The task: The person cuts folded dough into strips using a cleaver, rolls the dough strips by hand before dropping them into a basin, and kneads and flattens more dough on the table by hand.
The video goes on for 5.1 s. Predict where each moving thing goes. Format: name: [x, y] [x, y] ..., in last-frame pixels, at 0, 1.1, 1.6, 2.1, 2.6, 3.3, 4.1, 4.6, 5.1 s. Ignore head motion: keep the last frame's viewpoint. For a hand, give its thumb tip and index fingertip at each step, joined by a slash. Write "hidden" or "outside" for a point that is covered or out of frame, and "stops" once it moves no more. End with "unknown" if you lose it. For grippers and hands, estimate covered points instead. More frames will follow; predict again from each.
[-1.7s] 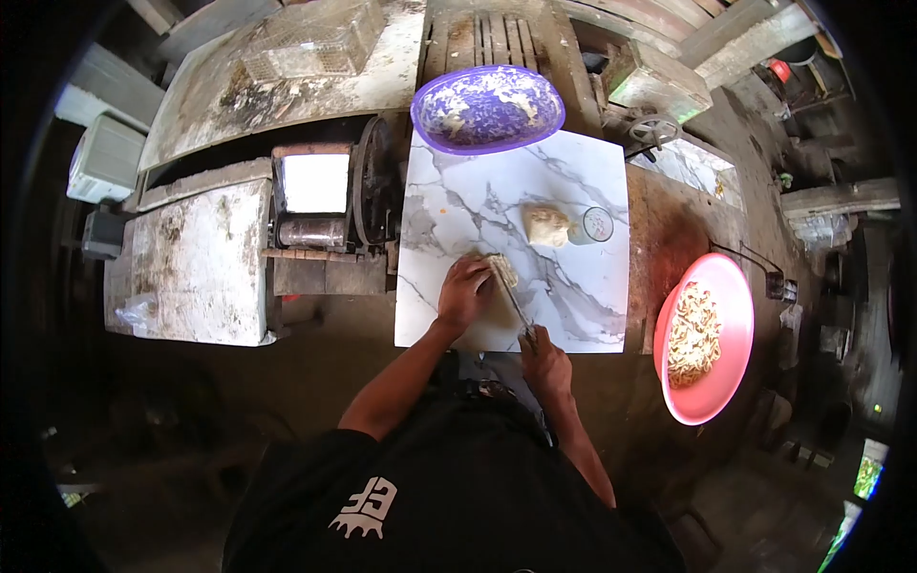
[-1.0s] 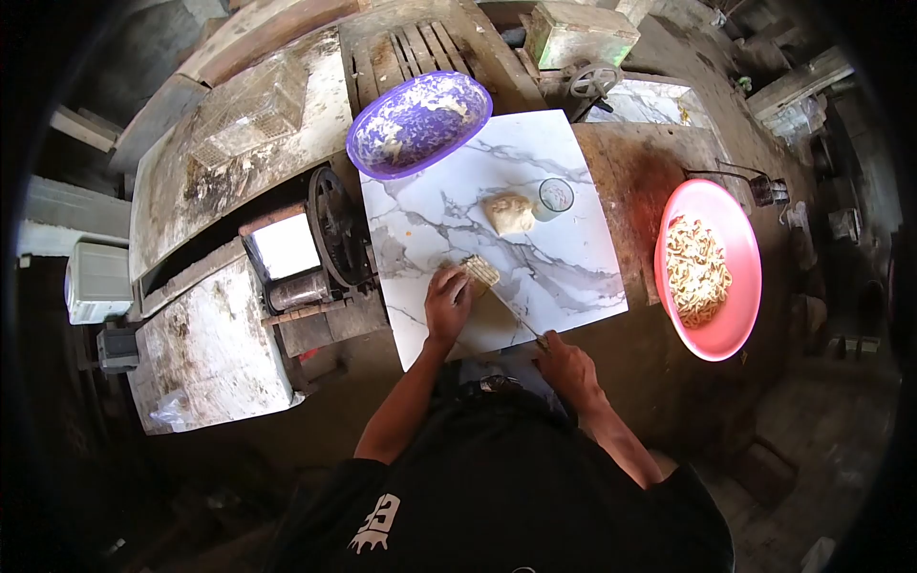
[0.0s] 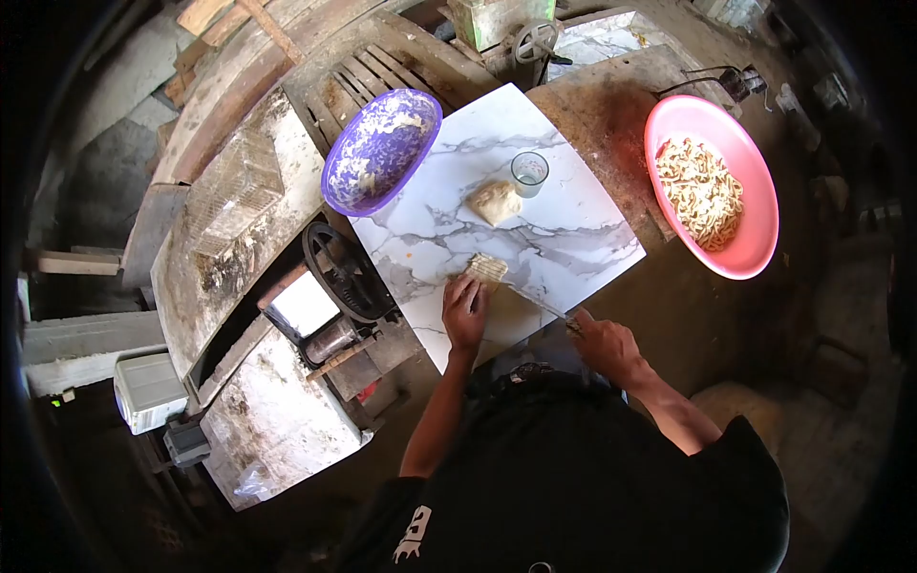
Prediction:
metal cleaver: [540, 304] [507, 292] [521, 307] [483, 293] [532, 323] [499, 310] [481, 305] [515, 325] [499, 318]
left hand: [482, 288]/[476, 282] [477, 291]/[472, 284] [477, 292]/[472, 287] [474, 294]/[470, 288] [470, 297]/[467, 294] [471, 301]/[465, 293] stops
right hand: [574, 335]/[581, 322] [535, 323]/[542, 312] [552, 335]/[560, 327] [512, 321]/[518, 311] [565, 356]/[569, 346] [532, 339]/[537, 329] [512, 329]/[520, 320] [547, 355]/[554, 340] [529, 344]/[537, 332]

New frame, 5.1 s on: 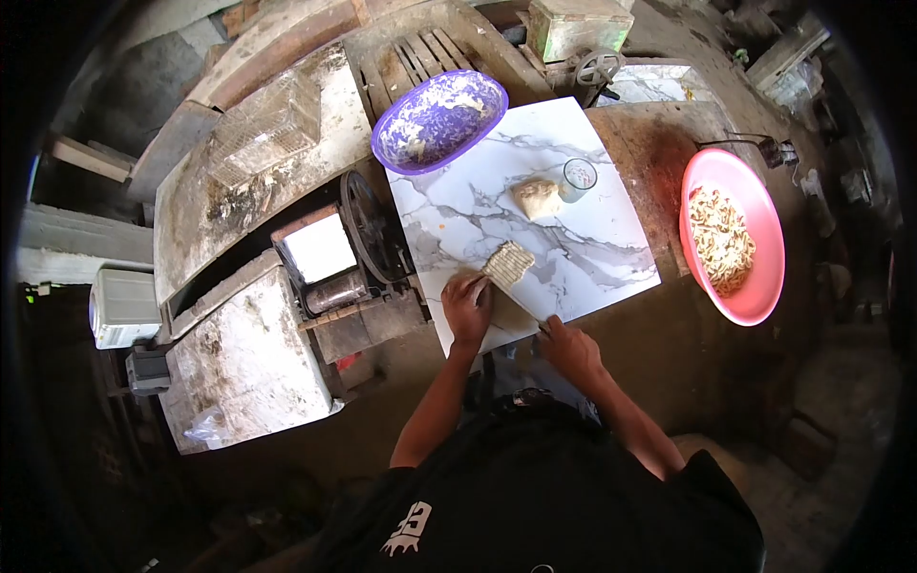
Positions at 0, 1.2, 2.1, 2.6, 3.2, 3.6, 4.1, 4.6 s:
metal cleaver: [520, 305] [571, 337] [572, 250] stops
left hand: [488, 286]/[485, 278] [479, 283]/[475, 270] [529, 296]/[539, 292] [604, 281]/[604, 273] [486, 275]/[474, 273] [494, 279]/[494, 283] [488, 278]/[473, 274] [489, 269]/[476, 265]
right hand: [543, 337]/[552, 328] [588, 368]/[597, 360] [600, 268]/[603, 243] [639, 274]/[638, 266] [723, 219]/[725, 208] [568, 261]/[558, 252] [523, 252]/[518, 245] [526, 248]/[516, 235]

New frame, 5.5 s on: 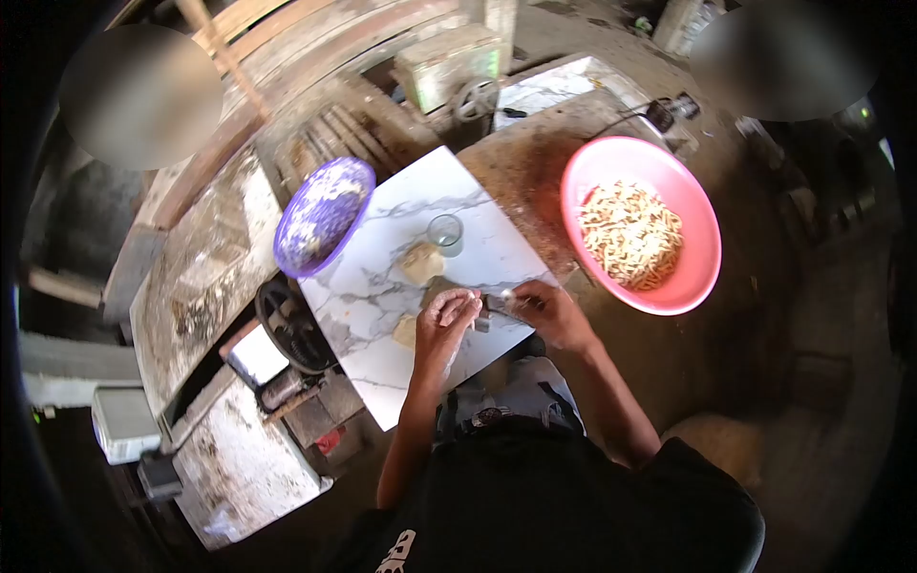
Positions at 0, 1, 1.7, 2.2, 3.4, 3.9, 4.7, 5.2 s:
left hand: [474, 301]/[470, 293] [622, 241]/[617, 242] [400, 348]/[396, 344] [393, 341]/[386, 339] [397, 350]/[393, 349] [387, 374]/[387, 376] [590, 297]/[584, 294] [669, 254]/[665, 253]
right hand: [512, 306]/[512, 300] [664, 237]/[667, 220] [459, 320]/[448, 313] [416, 318]/[401, 313] [413, 320]/[404, 315] [423, 320]/[422, 312] [671, 241]/[664, 226] [678, 229]/[673, 223]

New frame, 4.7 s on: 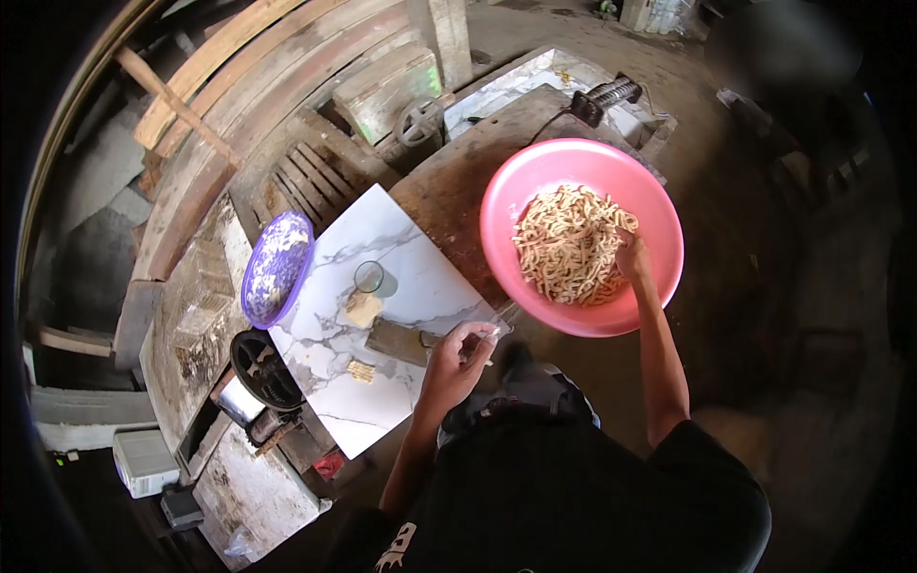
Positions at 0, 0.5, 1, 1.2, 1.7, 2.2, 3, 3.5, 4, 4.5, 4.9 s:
left hand: [491, 339]/[490, 334] [585, 280]/[585, 276] [568, 268]/[563, 258] [575, 267]/[577, 263] [479, 307]/[477, 299] [356, 383]/[348, 381] [340, 380]/[348, 381] [358, 381]/[362, 376] [494, 324]/[501, 315] [533, 308]/[534, 295] [371, 364]/[367, 361]
right hand: [622, 247]/[614, 230] [624, 235]/[619, 228] [625, 268]/[619, 257] [610, 275]/[602, 257] [631, 279]/[632, 255] [406, 353]/[395, 344] [358, 361]/[358, 352] [460, 323]/[456, 321] [529, 340]/[523, 321] [634, 275]/[631, 266] [590, 257]/[587, 249]

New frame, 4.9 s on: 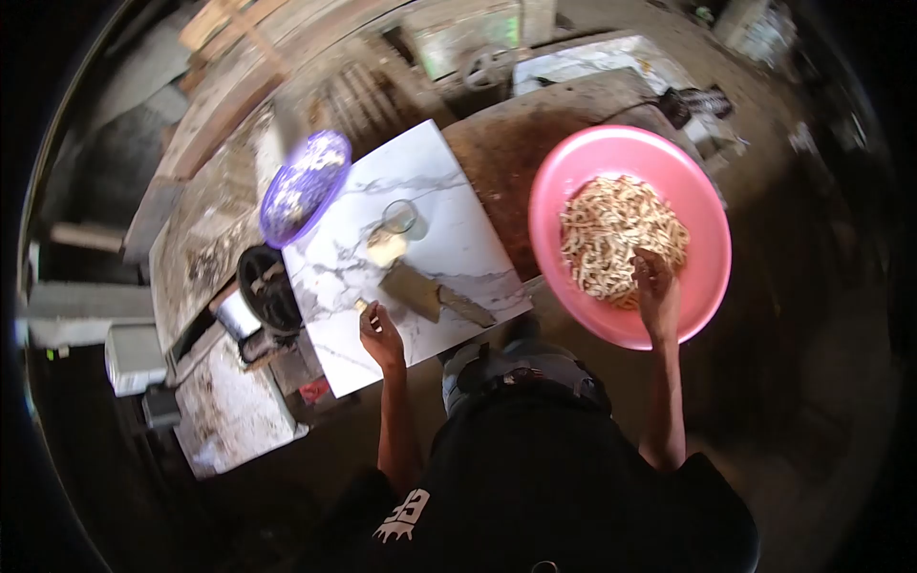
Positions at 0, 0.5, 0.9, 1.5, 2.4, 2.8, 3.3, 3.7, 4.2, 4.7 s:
folded dough cut into strips: [364, 308] [372, 313] [363, 312] [366, 311] [370, 320] [523, 316] [592, 303] [614, 304] hidden hidden
left hand: [380, 307]/[377, 303] [358, 310]/[351, 302] [355, 308]/[350, 307] [358, 311]/[358, 307] [376, 318]/[378, 318] [524, 318]/[526, 315] [602, 298]/[604, 285] [611, 276]/[619, 274] [493, 280]/[496, 275] [379, 264]/[360, 238]
right hand: [638, 263]/[637, 253] [390, 313]/[382, 306] [371, 306]/[362, 301] [362, 304]/[361, 299] [639, 271]/[641, 261] [532, 333]/[525, 306] [698, 293]/[704, 278] [620, 318]/[610, 298] [687, 280]/[692, 268] [441, 314]/[450, 283]

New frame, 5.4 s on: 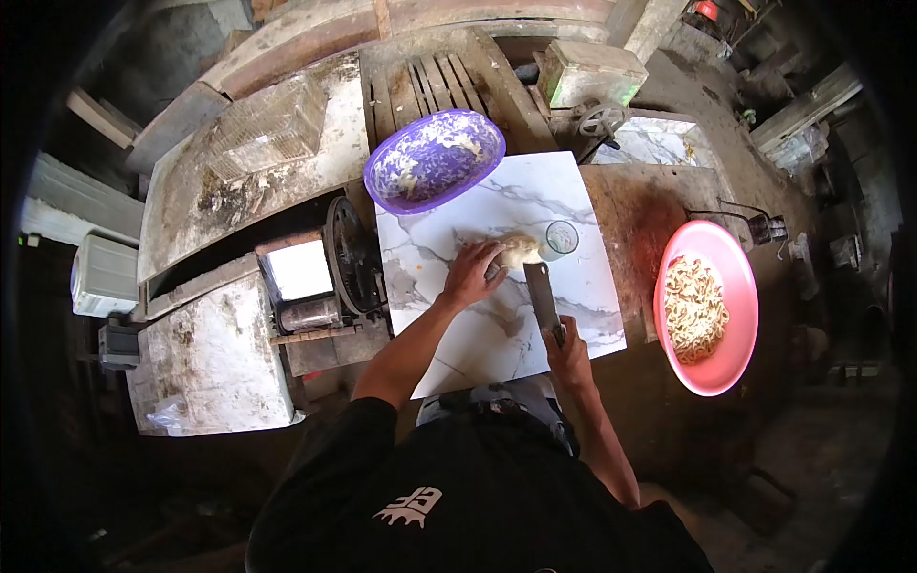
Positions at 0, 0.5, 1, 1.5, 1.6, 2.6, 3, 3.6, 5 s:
metal cleaver: [543, 299] [516, 258] [506, 244] [506, 250] [509, 257] [565, 309] stops
small chunk of dough: hidden hidden [492, 260] [490, 263] [490, 264] [491, 366] [509, 371] [510, 402] [485, 346]
left hand: [506, 269]/[502, 244] [500, 267]/[498, 246] [499, 262]/[494, 244] [496, 265]/[490, 255] [494, 264]/[488, 255] [456, 337]/[488, 357] [455, 377]/[500, 353] [503, 368]/[520, 380] [486, 346]/[478, 315]
right hand: [546, 332]/[557, 325] [520, 290]/[531, 280] [510, 272]/[522, 269] [509, 281]/[521, 276] [514, 291]/[525, 286] [587, 322]/[595, 304] [582, 323]/[589, 303] [557, 313]/[555, 331] [495, 345]/[498, 327]

